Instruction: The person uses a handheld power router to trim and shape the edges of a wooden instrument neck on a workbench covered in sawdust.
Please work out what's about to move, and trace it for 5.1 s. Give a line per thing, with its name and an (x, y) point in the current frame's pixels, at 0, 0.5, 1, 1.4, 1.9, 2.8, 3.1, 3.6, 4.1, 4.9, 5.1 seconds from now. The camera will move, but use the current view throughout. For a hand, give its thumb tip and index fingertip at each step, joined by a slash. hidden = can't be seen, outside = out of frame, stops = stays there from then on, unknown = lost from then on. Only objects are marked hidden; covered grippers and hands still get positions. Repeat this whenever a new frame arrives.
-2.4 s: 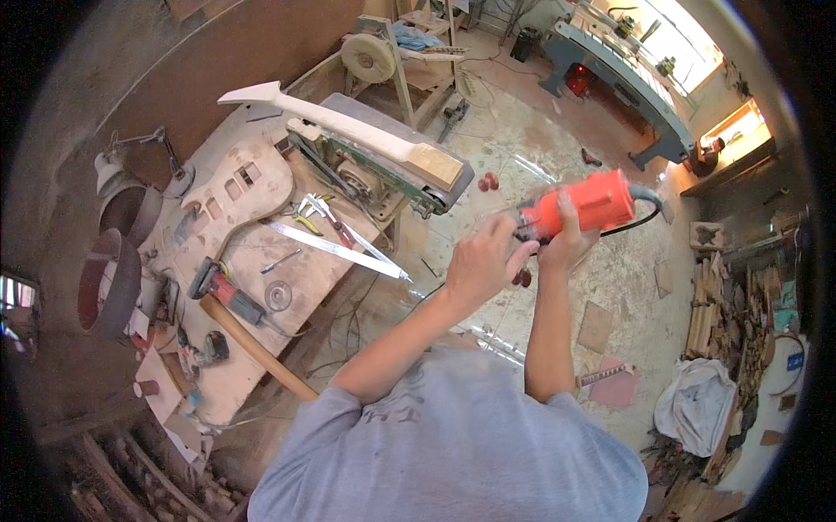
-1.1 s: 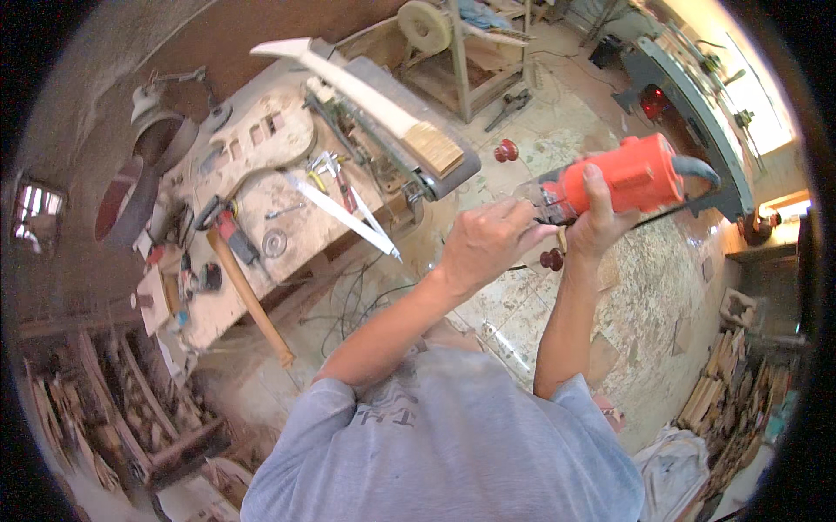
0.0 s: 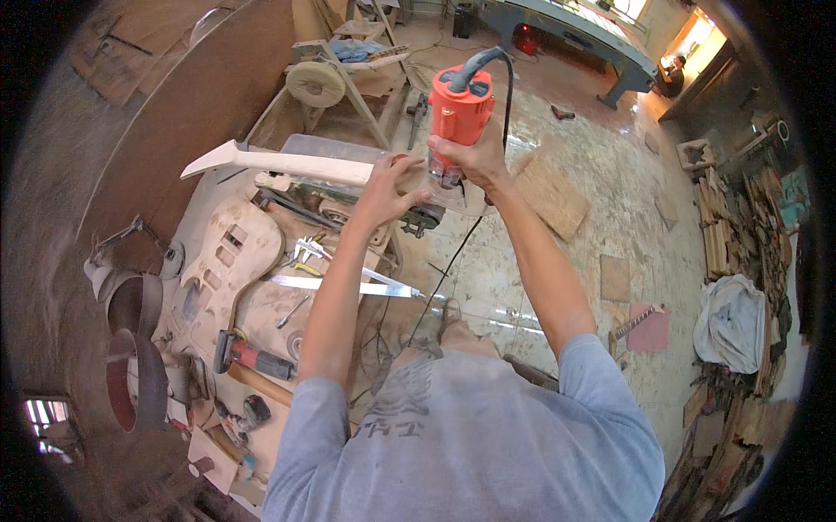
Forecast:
orange handheld trim router: (458, 124) (453, 127) (443, 119) (401, 118) (386, 105) (385, 104) (389, 107) (384, 111) (430, 124) (456, 130) (451, 133)
left hand: (428, 196)/(419, 158) (424, 195)/(415, 172) (415, 190)/(412, 166) (358, 186)/(356, 185) (305, 203)/(293, 201) (286, 224)/(270, 216) (284, 225)/(269, 216) (310, 212)/(298, 201) (440, 211)/(403, 164) (433, 195)/(421, 152) (416, 157)/(421, 146)
right hand: (428, 143)/(440, 115) (424, 148)/(435, 127) (421, 146)/(431, 119) (392, 144)/(404, 98) (379, 123)/(391, 101) (386, 112)/(382, 100) (386, 119)/(386, 107) (381, 132)/(385, 107) (413, 149)/(423, 106) (426, 150)/(438, 126) (419, 154)/(434, 127)

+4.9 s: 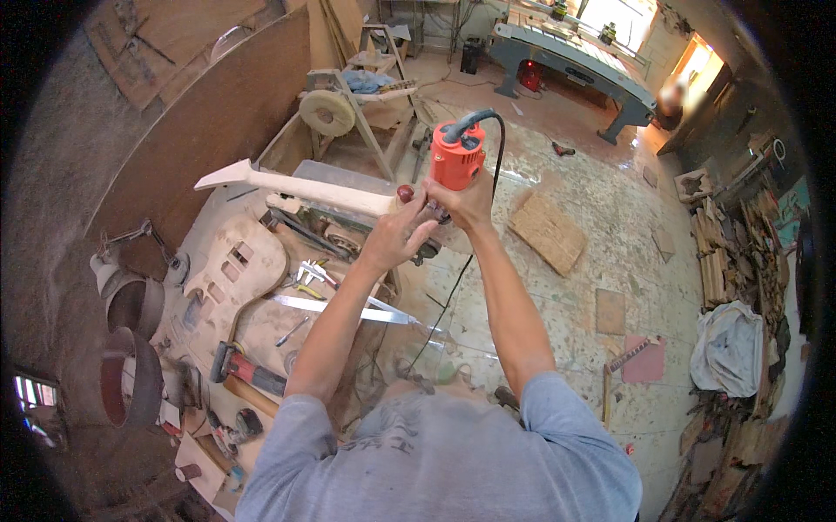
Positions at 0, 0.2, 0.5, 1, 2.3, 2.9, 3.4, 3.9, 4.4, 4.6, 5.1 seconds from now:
orange handheld trim router: (455, 167) (449, 170) (449, 172) (455, 169) (453, 165) (415, 156) (400, 147) (391, 146) (392, 146) (388, 142) (396, 148)
left hand: (431, 227)/(422, 187) (416, 191)/(421, 181) (390, 182)/(426, 185) (408, 171)/(428, 180) (452, 164)/(431, 126) (379, 208)/(374, 208) (328, 234)/(323, 235) (317, 246)/(312, 246) (318, 243)/(313, 242) (319, 241)/(314, 241) (332, 238)/(327, 236)
right hand: (426, 185)/(438, 163) (420, 189)/(435, 164) (422, 186)/(436, 165) (425, 190)/(441, 164) (421, 187)/(441, 154) (405, 179)/(426, 144) (396, 153)/(405, 139) (387, 154)/(389, 144) (390, 152)/(391, 140) (388, 149)/(385, 140) (391, 160)/(397, 142)

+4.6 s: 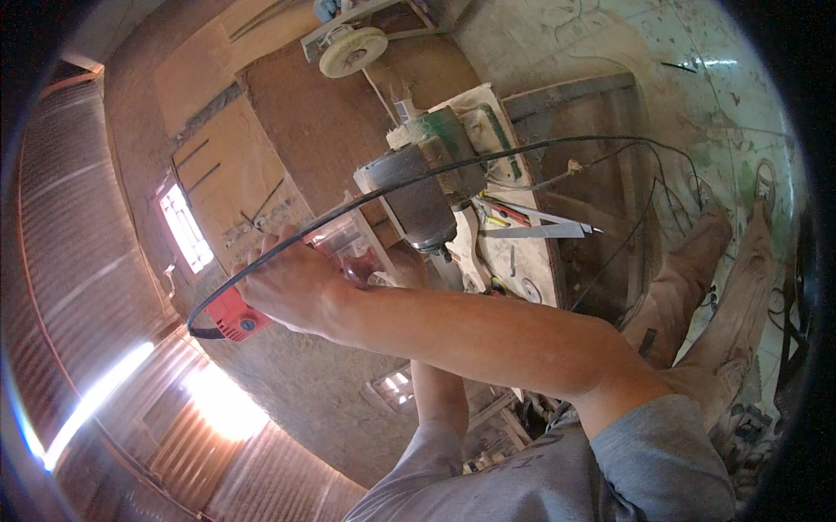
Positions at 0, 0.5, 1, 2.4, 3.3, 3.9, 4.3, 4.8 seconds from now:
orange handheld trim router: (268, 290) (271, 285) (283, 236) (263, 206) (276, 200) (277, 204) (276, 187) (277, 199)
pale wooden guitar neck: hidden hidden (357, 229) (347, 243) stops
left hand: (405, 252)/(407, 248) (411, 236)/(412, 231) (401, 173)/(399, 166) (385, 172)/(381, 161) (384, 169)/(381, 156) stops
right hand: (273, 293)/(270, 276) (283, 289)/(270, 264) (312, 262)/(274, 226) (304, 235)/(280, 193) (318, 225)/(281, 190) (317, 235)/(289, 193) (316, 223)/(293, 177) (317, 229)/(283, 187)

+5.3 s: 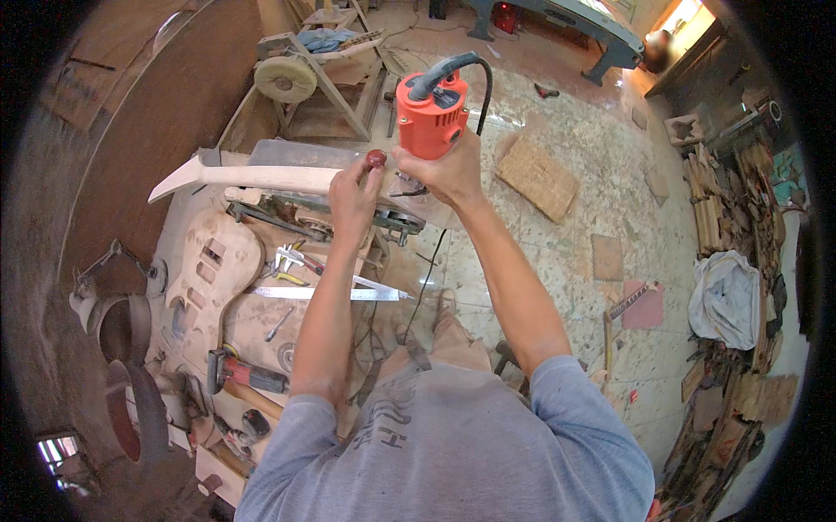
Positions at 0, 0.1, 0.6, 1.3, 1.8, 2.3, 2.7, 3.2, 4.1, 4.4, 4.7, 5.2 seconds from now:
orange handheld trim router: (428, 128) (432, 128) (432, 136) (435, 140) (436, 140) (443, 136) stops

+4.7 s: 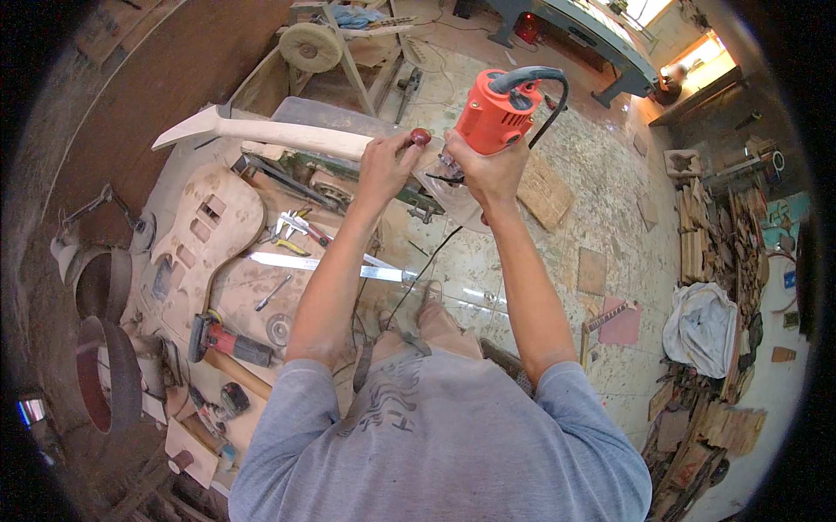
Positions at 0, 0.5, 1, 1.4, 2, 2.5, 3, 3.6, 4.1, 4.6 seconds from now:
orange handheld trim router: (492, 123) (492, 123) (492, 123) (494, 121) (497, 115) (497, 116) (494, 113) (488, 115) (486, 109) (485, 105)
right hand: (451, 132)/(470, 124) (450, 133)/(470, 123) (447, 131)/(473, 118) (450, 130)/(476, 116) (457, 127)/(481, 103) (455, 126)/(477, 108) (456, 124)/(476, 102) (450, 129)/(471, 102) (450, 124)/(467, 105) (450, 121)/(463, 98)

